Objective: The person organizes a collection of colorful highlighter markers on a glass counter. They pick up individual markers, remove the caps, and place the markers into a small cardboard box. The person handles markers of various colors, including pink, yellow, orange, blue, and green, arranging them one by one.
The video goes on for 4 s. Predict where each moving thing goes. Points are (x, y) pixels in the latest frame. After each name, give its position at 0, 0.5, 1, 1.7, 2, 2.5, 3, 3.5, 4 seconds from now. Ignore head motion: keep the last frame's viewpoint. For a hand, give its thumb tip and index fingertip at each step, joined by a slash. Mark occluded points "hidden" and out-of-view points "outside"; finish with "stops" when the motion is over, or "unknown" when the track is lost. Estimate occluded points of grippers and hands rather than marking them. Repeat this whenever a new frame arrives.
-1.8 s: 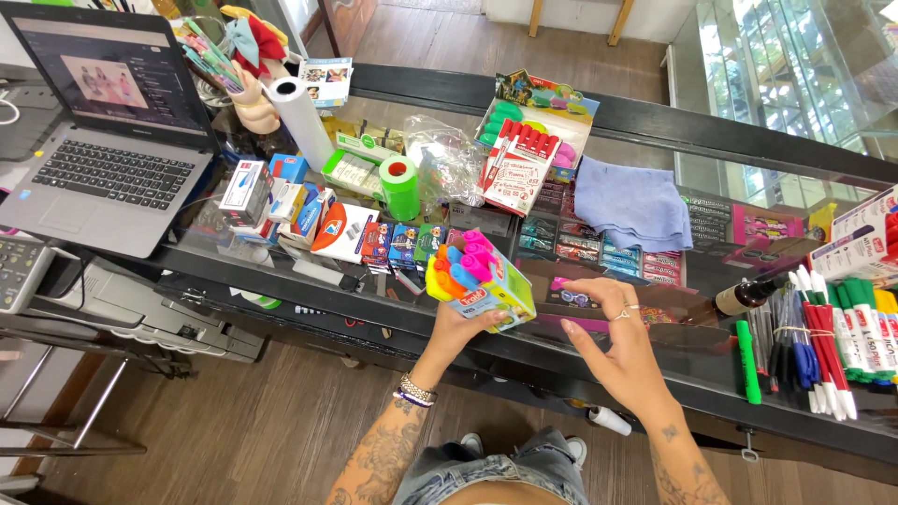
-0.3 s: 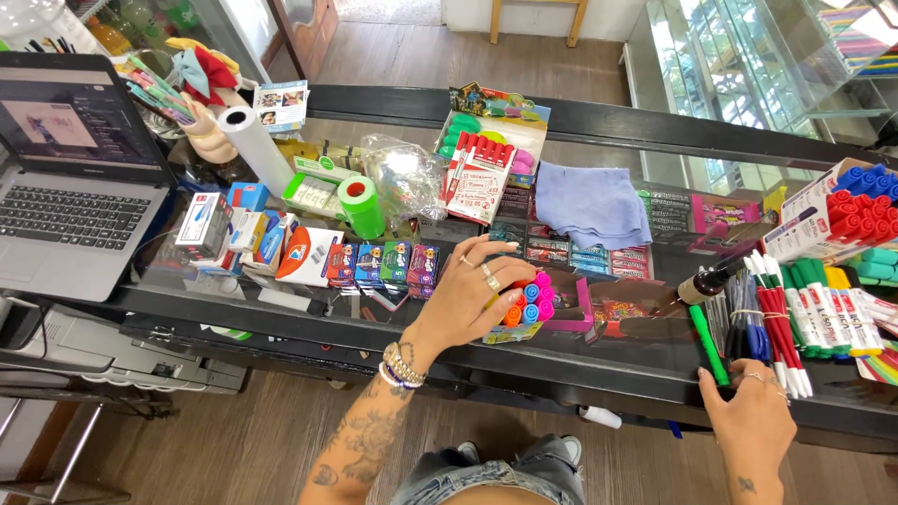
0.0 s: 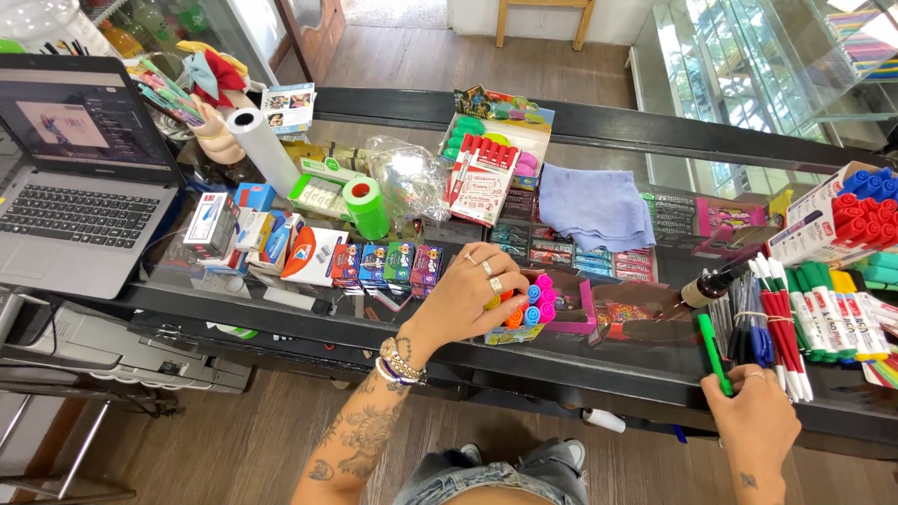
green highlighter: (714, 353) (707, 363) (631, 385) (543, 290) (563, 287) (534, 294) (525, 305) (533, 289) (580, 334)
green highlighter cap: (706, 325) (704, 329) (648, 357) (560, 284) (582, 279) (545, 287) (544, 283) (543, 279) (598, 303)
left hand: (526, 296)/(526, 290) (537, 331)/(513, 313) (528, 325)/(512, 312) (532, 322)/(512, 297) (531, 320)/(524, 293) (529, 321)/(524, 285) (529, 324)/(529, 278) (537, 327)/(533, 260) (573, 363)/(578, 365)
right hand: (716, 380)/(729, 384) (705, 395)/(714, 392) (611, 422)/(600, 414) (533, 298)/(545, 277) (546, 296)/(555, 276) (544, 285)/(529, 254) (526, 310)/(530, 292) (547, 274)/(545, 260) (618, 293)/(629, 264)

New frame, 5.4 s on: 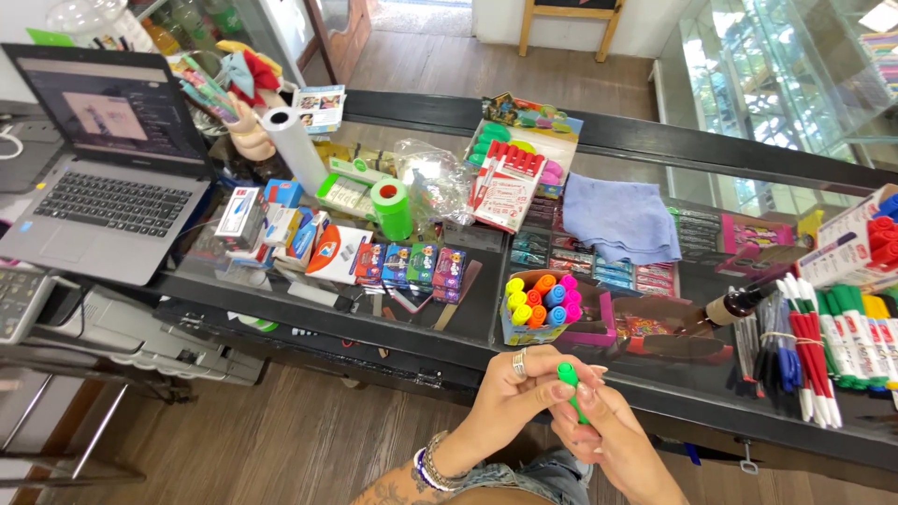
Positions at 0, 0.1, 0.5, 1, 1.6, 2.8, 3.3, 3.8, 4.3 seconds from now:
green highlighter: (574, 391) (568, 391) (539, 396) (495, 398) (506, 403) (547, 416) (568, 421) (584, 419) (570, 414)
green highlighter cap: (567, 375) (560, 375) (533, 381) (487, 389) (417, 353) (471, 364) (484, 394) (479, 410) (454, 405)
left hand: (569, 385)/(589, 375) (567, 386)/(582, 388) (539, 391)/(550, 379) (492, 403)/(498, 379) (416, 356)/(425, 338) (457, 360)/(479, 346) (468, 396)/(490, 379) (476, 420)/(475, 392) (451, 410)/(450, 381)
right hand: (578, 384)/(572, 422) (572, 387)/(564, 424) (548, 388)/(546, 429) (503, 395)/(521, 440) (492, 408)/(497, 394) (536, 420)/(531, 393) (542, 426)/(553, 414) (533, 415)/(543, 395) (527, 408)/(540, 389)

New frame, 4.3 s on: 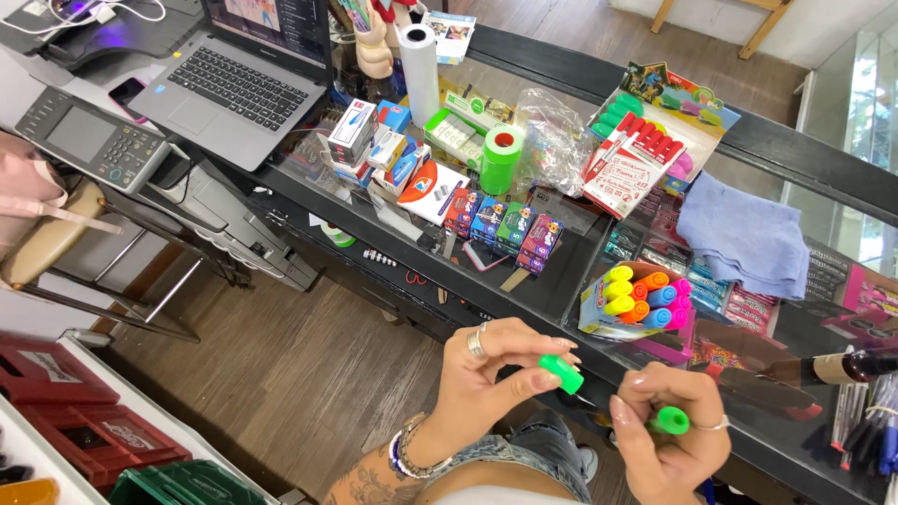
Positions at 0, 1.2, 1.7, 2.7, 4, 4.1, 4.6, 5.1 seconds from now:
green highlighter: (669, 421) (647, 414) (656, 428) (626, 432) (609, 385) (612, 384) (608, 398) (592, 380)
green highlighter cap: (561, 373) (577, 385) (552, 353) (566, 374) (552, 350) (554, 352) (549, 378) (556, 354)
left hand: (557, 376)/(562, 348) (575, 389)/(582, 361) (540, 341)/(565, 339) (557, 376)/(567, 344) (552, 362)/(556, 331) (548, 359)/(558, 338) (559, 389)/(566, 370) (584, 367)/(582, 353)
right hand: (620, 399)/(640, 386) (606, 394)/(619, 382) (625, 417)/(640, 398) (607, 422)/(628, 396) (641, 412)/(656, 391) (651, 409)/(659, 386) (650, 417)/(650, 396) (601, 421)/(613, 394)

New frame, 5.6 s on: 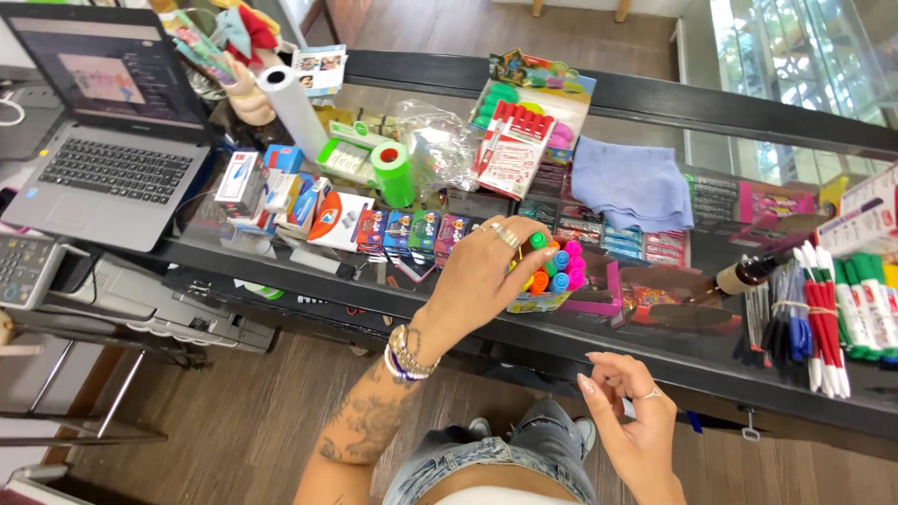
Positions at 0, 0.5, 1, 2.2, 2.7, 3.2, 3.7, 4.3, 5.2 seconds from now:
green highlighter: (536, 245) (546, 253) (533, 279) (554, 310) (550, 304) (546, 294) (536, 277) (528, 273) (528, 278)
green highlighter cap: (537, 240) (546, 249) (490, 254) (504, 285) (498, 286) (492, 280) (482, 266) (474, 266) (474, 274)
left hand: (552, 253)/(544, 245) (555, 255)/(550, 248) (480, 250)/(503, 249) (492, 289)/(515, 272) (484, 285)/(507, 272) (482, 280)/(499, 266) (473, 262)/(488, 250) (463, 264)/(476, 251) (463, 275)/(474, 261)
right hand: (585, 382)/(588, 361) (591, 384)/(591, 365) (597, 366)/(616, 330) (628, 341)/(606, 354) (628, 328)/(602, 337) (628, 311)/(604, 326) (616, 299)/(597, 298) (604, 283)/(586, 291) (607, 285)/(587, 292)

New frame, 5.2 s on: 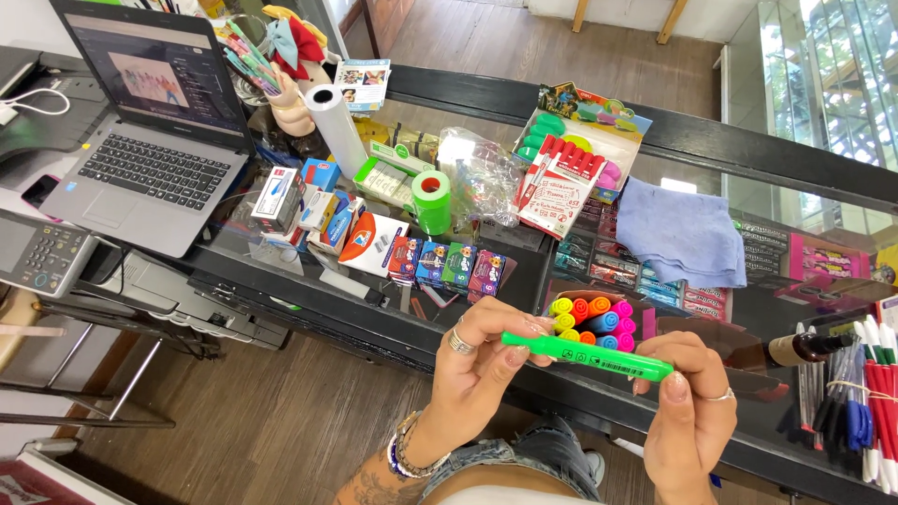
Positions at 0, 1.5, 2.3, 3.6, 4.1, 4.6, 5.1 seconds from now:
green highlighter: (586, 355) (586, 371) (590, 391) (589, 384) (600, 390) (601, 397) (602, 406)
green highlighter cap: (526, 342) (525, 360) (527, 382) (530, 379) (537, 384) (539, 391) (539, 400)
left hand: (519, 349)/(532, 335) (523, 368)/(533, 355) (524, 393)/(534, 380) (529, 390)/(541, 376) (536, 396)/(550, 384) (536, 402)/(552, 389) (537, 412)/(549, 397)
right hand: (674, 373)/(645, 370) (675, 385)/(643, 394) (681, 400)/(643, 401) (675, 390)/(635, 392) (688, 401)/(651, 389) (690, 405)/(651, 401) (692, 413)/(653, 408)

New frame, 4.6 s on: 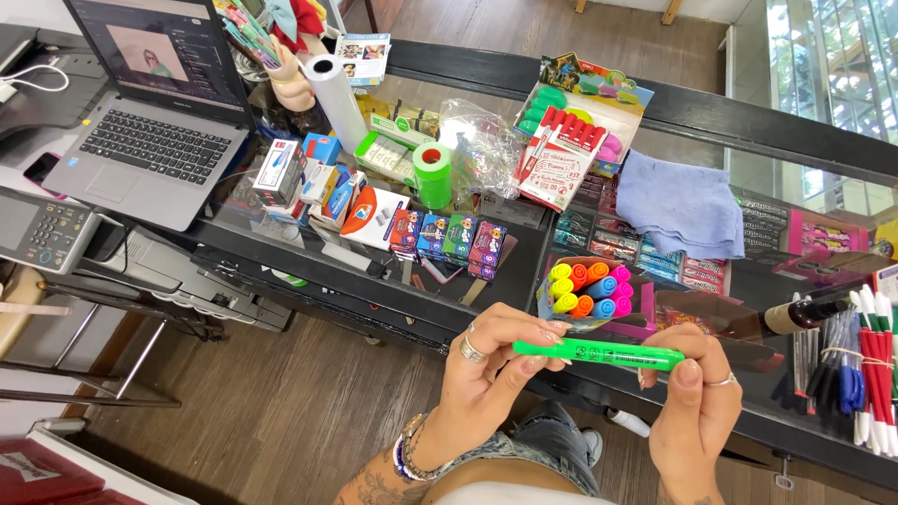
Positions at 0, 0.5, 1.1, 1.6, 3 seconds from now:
small cardboard box of colorful highlighters: (586, 293) (586, 293) (586, 293) (602, 297) (576, 249)
green highlighter: (598, 352) (599, 360) (571, 284) (601, 296) (578, 248)
green highlighter cap: (537, 348) (538, 356) (537, 283) hidden hidden
left hand: (535, 355)/(550, 343) (535, 364)/(547, 350) (536, 289)/(553, 267) (606, 303)/(608, 289) (571, 279)/(569, 201)
right hand: (685, 360)/(647, 359) (686, 367)/(649, 365) (685, 373)/(701, 372) (726, 404)/(743, 400) (737, 434)/(751, 430)

